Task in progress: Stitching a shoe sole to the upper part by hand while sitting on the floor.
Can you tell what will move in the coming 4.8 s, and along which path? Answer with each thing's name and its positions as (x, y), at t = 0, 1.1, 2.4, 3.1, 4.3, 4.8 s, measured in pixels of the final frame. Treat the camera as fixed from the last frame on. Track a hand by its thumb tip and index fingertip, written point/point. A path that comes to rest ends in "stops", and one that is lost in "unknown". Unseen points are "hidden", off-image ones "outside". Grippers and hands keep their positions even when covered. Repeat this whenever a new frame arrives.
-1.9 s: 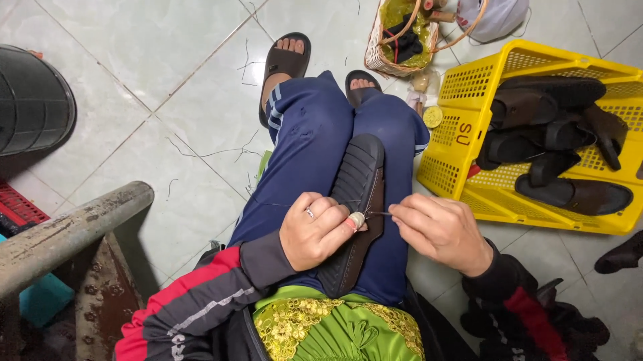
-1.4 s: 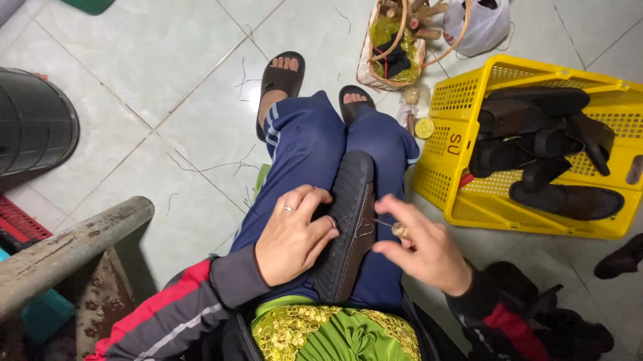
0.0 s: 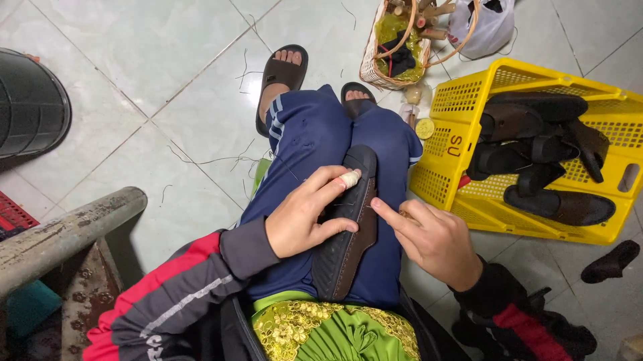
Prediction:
brown sandal with black sole: (346, 223) (368, 221) (358, 209) (348, 236) (344, 214) (343, 214)
wooden-handled stitching awl: (401, 213) (403, 212) hidden (418, 244) (380, 200) (379, 202)
dark stitching thread: (351, 206) (380, 201) (376, 214) (379, 213) hidden hidden
left hand: (363, 229)/(350, 186) (367, 217)/(368, 192) (374, 233)/(371, 222) (372, 150)/(382, 177) (367, 227)/(355, 174) (366, 229)/(354, 182)
right hand: (395, 217)/(369, 199) (403, 228)/(399, 207) (496, 236)/(484, 225) (392, 237)/(384, 227) (392, 212)/(369, 190) (392, 210)/(366, 189)

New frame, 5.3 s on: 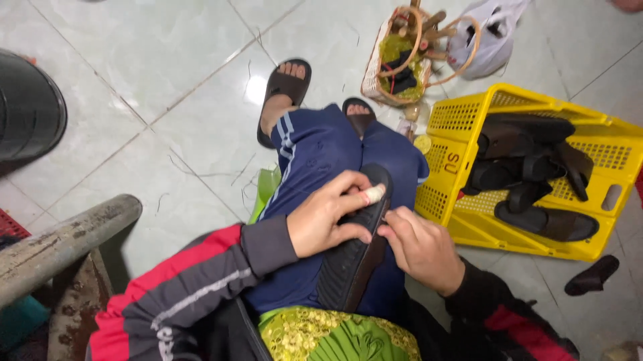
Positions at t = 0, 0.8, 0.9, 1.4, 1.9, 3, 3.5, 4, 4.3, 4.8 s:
brown sandal with black sole: (356, 239) (359, 232) (360, 233) (381, 232) (375, 231) (374, 229) (376, 228) (386, 230) (371, 227) (391, 217)
wooden-handled stitching awl: (386, 220) (396, 218) (401, 220) (427, 234) (426, 236) (429, 240) (425, 253) (447, 252) (404, 226) (411, 232)
dark stitching thread: hidden (364, 213) (400, 212) (405, 227) (393, 229) (401, 220) (402, 243) (419, 246) (388, 229) (412, 229)
left hand: (379, 238)/(372, 200) (355, 214)/(359, 194) (357, 216)/(363, 198) (384, 249)/(381, 227) (391, 245)/(383, 183) (394, 238)/(388, 191) (403, 251)/(401, 238) (401, 245)/(409, 235) (377, 243)/(382, 235) (397, 241)/(402, 232)
right hand: (382, 227)/(385, 207) (420, 228)/(400, 210) (448, 236)/(422, 208) (421, 242)/(415, 225) (400, 242)/(415, 214) (409, 228)/(407, 242) (404, 250)/(408, 258) (427, 261)/(439, 226) (408, 232)/(408, 219) (471, 257)/(477, 252)

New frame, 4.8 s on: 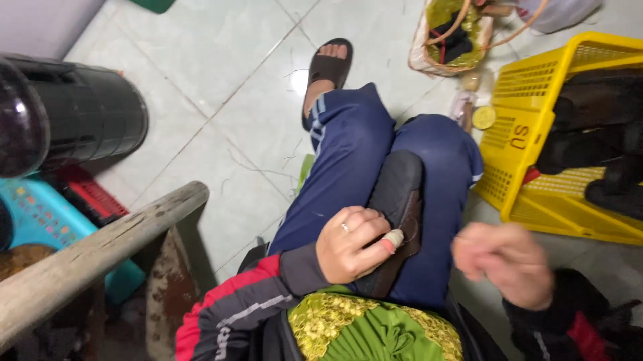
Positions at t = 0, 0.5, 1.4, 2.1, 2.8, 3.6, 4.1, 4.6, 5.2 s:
brown sandal with black sole: (392, 221) (381, 232) (371, 234) (366, 232) (364, 235) (366, 229) (380, 224) (376, 225) (370, 226)
wooden-handled stitching awl: (417, 235) (425, 241) hidden (416, 216) (402, 220) (419, 226) (431, 230) (438, 241) (436, 244)
dark stitching thread: (414, 232) (369, 235) (343, 186) hidden hidden (404, 210) (408, 221) (399, 220) (393, 217)
left hand: (395, 244)/(399, 235) (367, 242)/(368, 242) (268, 155)/(272, 166) (381, 238)/(371, 192) (380, 243)/(361, 201) (356, 217)/(366, 200) (396, 232)/(407, 219) (390, 227)/(389, 226) (363, 204)/(377, 215)
right hand: (481, 262)/(486, 256) (416, 250)/(417, 223) (421, 242)/(418, 220) (416, 224)/(388, 205) (397, 230)/(401, 213) (476, 236)/(444, 201) (434, 235)/(434, 224) (433, 243)/(427, 242) (417, 243)/(410, 232)

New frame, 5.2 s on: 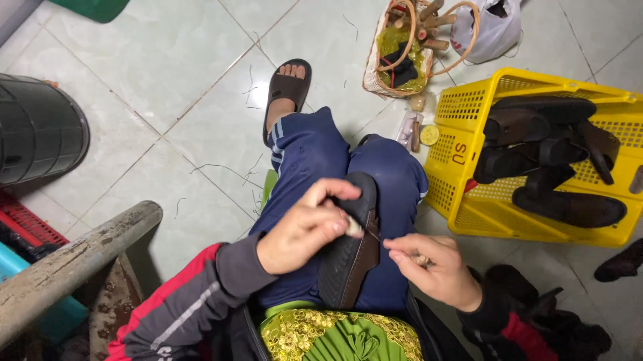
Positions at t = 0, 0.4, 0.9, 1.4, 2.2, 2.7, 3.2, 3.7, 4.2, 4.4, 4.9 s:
brown sandal with black sole: (349, 242) (348, 247) (349, 254) (350, 248) (344, 228) (352, 240) (351, 237) (344, 243) (350, 235) (350, 228) (350, 234)
wooden-handled stitching awl: (416, 259) (409, 248) (407, 238) (404, 228) (384, 227) (393, 223) (403, 219) (401, 226) (380, 222) (383, 228) (386, 225)
dark stitching thread: (373, 234) (371, 201) (346, 222) (350, 226) (356, 233) (362, 218) (351, 217) (356, 222) (360, 227) (362, 229) (368, 224)
left hand: (342, 226)/(356, 235) (339, 124)/(363, 150) (320, 228)/(327, 196) (366, 247)/(352, 215) (335, 254)/(350, 247) (344, 236)/(348, 207) (344, 224)/(340, 215) (354, 239)/(350, 188) (349, 239)/(339, 235) (339, 243)/(356, 238) (354, 224)/(351, 206)
right hand: (396, 258)/(390, 247) (386, 250)/(379, 240) (397, 244)/(378, 221) (411, 232)/(376, 215) (380, 234)/(382, 219) (423, 235)/(398, 209) (409, 221)/(374, 208) (405, 229)/(368, 210) (380, 230)/(382, 218) (380, 234)/(384, 219) (423, 239)/(396, 210)

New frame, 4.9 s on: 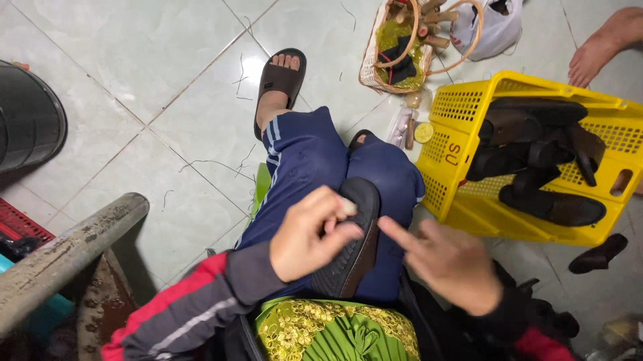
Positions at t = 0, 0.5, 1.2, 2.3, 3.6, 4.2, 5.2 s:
brown sandal with black sole: (348, 241) (359, 233) (356, 240) (341, 240) (341, 239) (357, 238) (374, 234)
wooden-handled stitching awl: (385, 233) (388, 230) (395, 240) (402, 214) (376, 215) hidden (406, 222)
dark stitching thread: (369, 233) (374, 228) (375, 232) hidden hidden hidden (393, 222)
left hand: (354, 232)/(352, 214) (369, 246)/(374, 241) (354, 224)/(370, 231) (349, 235)/(355, 191) (339, 241)/(347, 238) (331, 234)/(341, 208) (387, 235)/(397, 227)
right hand: (421, 247)/(396, 218) (398, 245)/(391, 229) (390, 245)/(385, 227) (411, 229)/(379, 208) (380, 222)/(378, 204) (440, 244)/(407, 218) (413, 225)/(410, 214)

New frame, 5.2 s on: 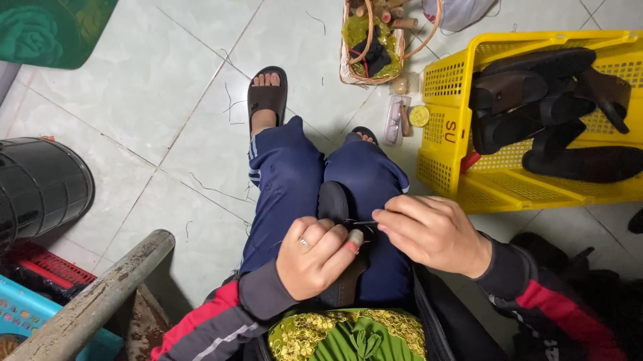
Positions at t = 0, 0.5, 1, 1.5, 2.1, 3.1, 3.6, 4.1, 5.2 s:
brown sandal with black sole: (340, 241) (342, 242) (345, 245) (353, 250) (352, 253) (335, 256) (322, 247) (335, 246) (327, 255)
wooden-handled stitching awl: (376, 222) (377, 225) (378, 229) (394, 237) (401, 239) (382, 237) (364, 228) (366, 229) (360, 234)
dark stitching thread: (360, 225) (359, 235) (359, 231) (367, 236) (357, 201) hidden hidden (346, 230) (335, 243)
left hand: (355, 240)/(360, 231) (358, 252)/(351, 246) (359, 251)/(360, 243) (353, 258)/(332, 234) (331, 103)/(360, 128) (341, 250)/(337, 207) (328, 243)/(312, 240) (340, 251)/(333, 223) (322, 236)/(314, 206)
right hand: (385, 223)/(378, 213) (434, 249)/(428, 246) (387, 234)/(379, 223) (387, 244)/(376, 212) (376, 237)/(368, 232) (390, 248)/(362, 225) (369, 230)/(362, 220) (372, 232)/(362, 219) (365, 238)/(350, 227)

